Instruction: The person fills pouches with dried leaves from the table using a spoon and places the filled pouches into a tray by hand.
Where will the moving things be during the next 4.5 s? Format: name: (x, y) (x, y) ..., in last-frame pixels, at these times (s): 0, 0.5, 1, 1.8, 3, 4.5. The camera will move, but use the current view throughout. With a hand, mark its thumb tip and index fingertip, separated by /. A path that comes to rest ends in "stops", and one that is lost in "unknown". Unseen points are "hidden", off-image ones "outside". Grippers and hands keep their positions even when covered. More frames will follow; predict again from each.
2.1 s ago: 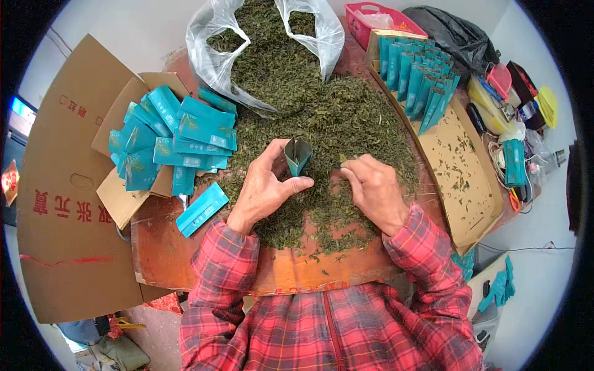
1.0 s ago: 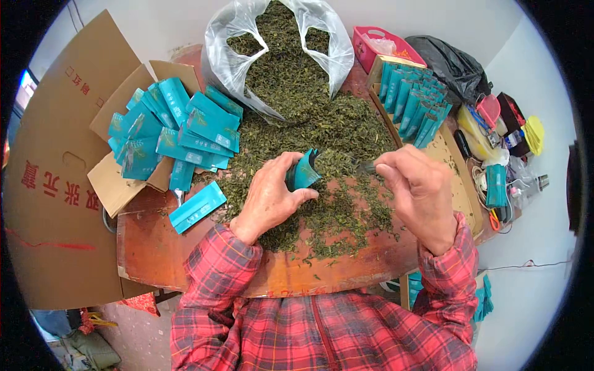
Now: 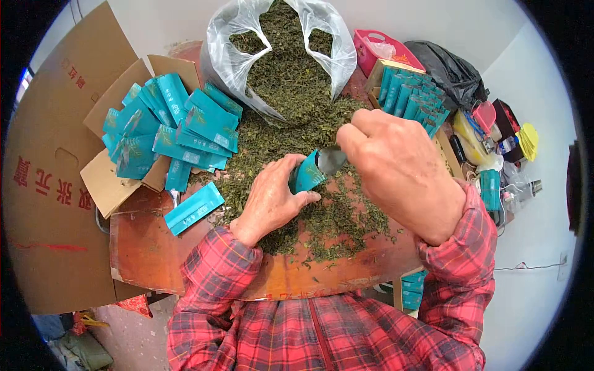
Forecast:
metal spoon: (336, 160) (371, 173) (350, 173) (372, 162) hidden (351, 146)
teal pouch: (307, 173) (296, 158) (316, 161) (312, 166) stops
left hand: (315, 196)/(304, 160) (305, 180)/(291, 150) (324, 186)/(314, 152) (319, 190)/(309, 156) stops
right hand: (362, 152)/(359, 148) (393, 171)/(390, 169) (357, 167)/(354, 166) (391, 164)/(388, 162) (384, 146)/(377, 142) (378, 150)/(375, 145)

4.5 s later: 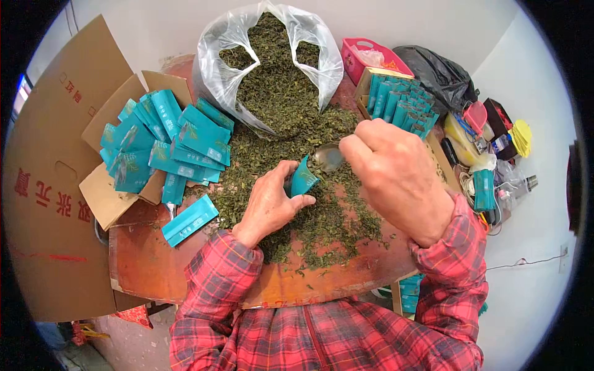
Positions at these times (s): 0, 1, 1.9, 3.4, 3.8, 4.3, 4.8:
metal spoon: (334, 157) (345, 194) stops
teal pouch: (302, 178) (292, 173) (339, 206) (439, 134) (435, 131) (433, 130) (430, 130)
left hand: (312, 200)/(296, 168) (301, 193)/(285, 161) (351, 231)/(341, 191) (326, 235)/(324, 195) (324, 237)/(321, 194) (313, 237)/(310, 195) (302, 234)/(295, 194)
right hand: (361, 160)/(356, 155) (366, 208)/(366, 202) (343, 229)/(354, 190) (434, 133)/(444, 127) (430, 131)/(440, 124) (427, 131)/(436, 129) (431, 130)/(435, 129)

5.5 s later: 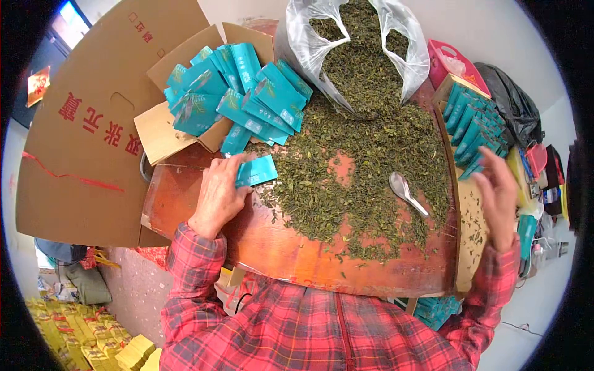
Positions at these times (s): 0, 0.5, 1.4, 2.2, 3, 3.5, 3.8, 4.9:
metal spoon: (407, 193) (407, 193) (407, 193) (410, 192) (389, 184) (400, 182) (422, 185) (404, 176)
teal pouch: (252, 173) (307, 188) (351, 193) (353, 181) (346, 176) (347, 175) (350, 174) (357, 180)
left hand: (244, 191)/(245, 156) (296, 202)/(311, 154) (360, 220)/(364, 177) (357, 200)/(365, 163) (345, 192)/(355, 157) (347, 192)/(353, 158) (352, 197)/(352, 157) (359, 202)/(357, 164)
right hand: (478, 177)/(483, 149) (315, 207)/(314, 166) (349, 223)/(366, 185) (420, 207)/(423, 203) (395, 187)/(398, 185) (411, 187)/(412, 183) (433, 193)/(435, 187) (422, 186)/(420, 181)

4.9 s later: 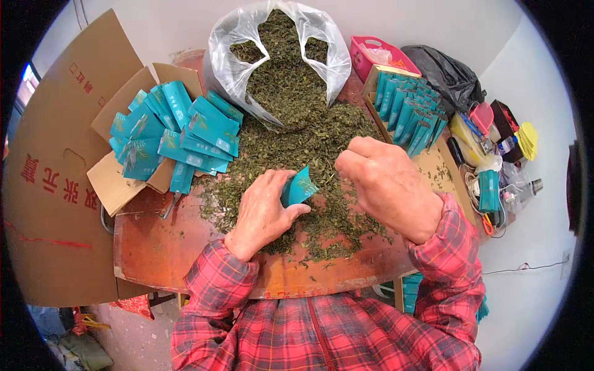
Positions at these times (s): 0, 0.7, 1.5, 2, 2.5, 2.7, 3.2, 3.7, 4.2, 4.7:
metal spoon: (338, 173) (328, 166) (331, 170) (347, 194) (334, 171) (334, 169) (345, 167) (350, 169) (333, 171) (327, 168)
left hand: (305, 208)/(294, 173) (304, 208)/(292, 174) (303, 208)/(291, 176) (296, 203)/(279, 171) (297, 206)/(283, 172) stops
right hand: (357, 178)/(352, 173) (348, 179)/(349, 175) (350, 189)/(355, 187) (363, 194)/(365, 195) (345, 173)/(346, 173) (342, 170)/(343, 168) (358, 170)/(358, 166) (370, 172)/(368, 167) (356, 178)/(356, 176) (343, 183)/(347, 180)

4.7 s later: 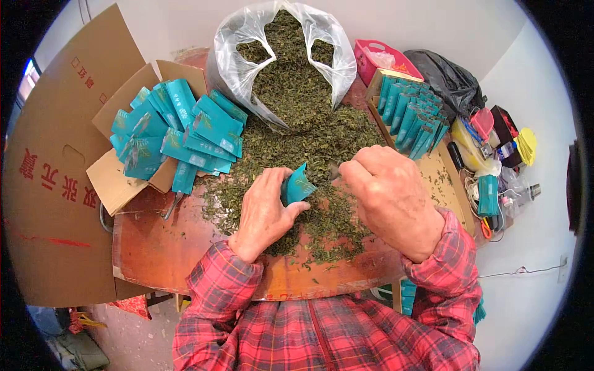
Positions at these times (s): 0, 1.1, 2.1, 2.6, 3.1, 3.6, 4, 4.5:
metal spoon: (336, 172) (338, 162) (333, 170) (338, 176) (343, 181) stops
teal pouch: (297, 186) (295, 185) (299, 183) (299, 192) (309, 199) (399, 176) (442, 145) (433, 142)
left hand: (303, 205)/(290, 173) (304, 205)/(288, 172) (308, 208)/(289, 176) (308, 212)/(300, 180) (320, 221)/(310, 191) (322, 231)/(322, 188) (318, 226)/(318, 193) (318, 222)/(316, 192)
right hand: (352, 187)/(355, 184) (364, 182)/(359, 173) (346, 177)/(345, 167) (323, 213)/(335, 173) (315, 220)/(324, 183) (395, 188)/(414, 161) (440, 143)/(451, 140) (436, 136)/(444, 132)

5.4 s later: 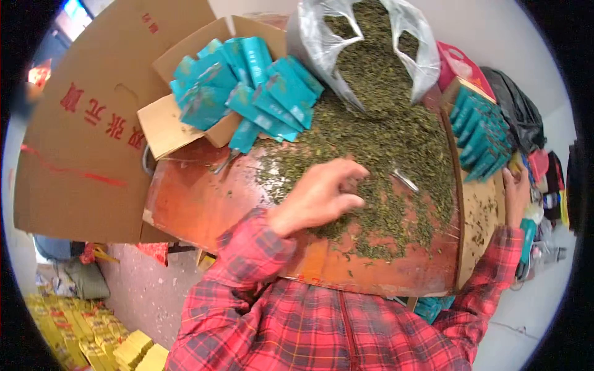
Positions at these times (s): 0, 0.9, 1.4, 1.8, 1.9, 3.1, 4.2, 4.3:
metal spoon: (405, 180) hidden hidden hidden hidden (404, 180) (424, 175) (431, 176)
teal pouch: (290, 101) (290, 101) (282, 94) (299, 96) (305, 104) (349, 171) stops
left hand: (360, 203)/(364, 172) (298, 149)/(278, 114) (299, 153)/(283, 119) (304, 156)/(284, 117) (309, 158)/(287, 113) (347, 191)/(354, 153) (350, 193)/(348, 154) (350, 193)/(348, 153)
right hand: (506, 171)/(514, 165) (327, 150)/(328, 113) (281, 111)/(289, 84) (297, 115)/(304, 83) (304, 123)/(311, 91) (413, 201)/(420, 183) (439, 187)/(438, 179) (447, 188)/(446, 182)

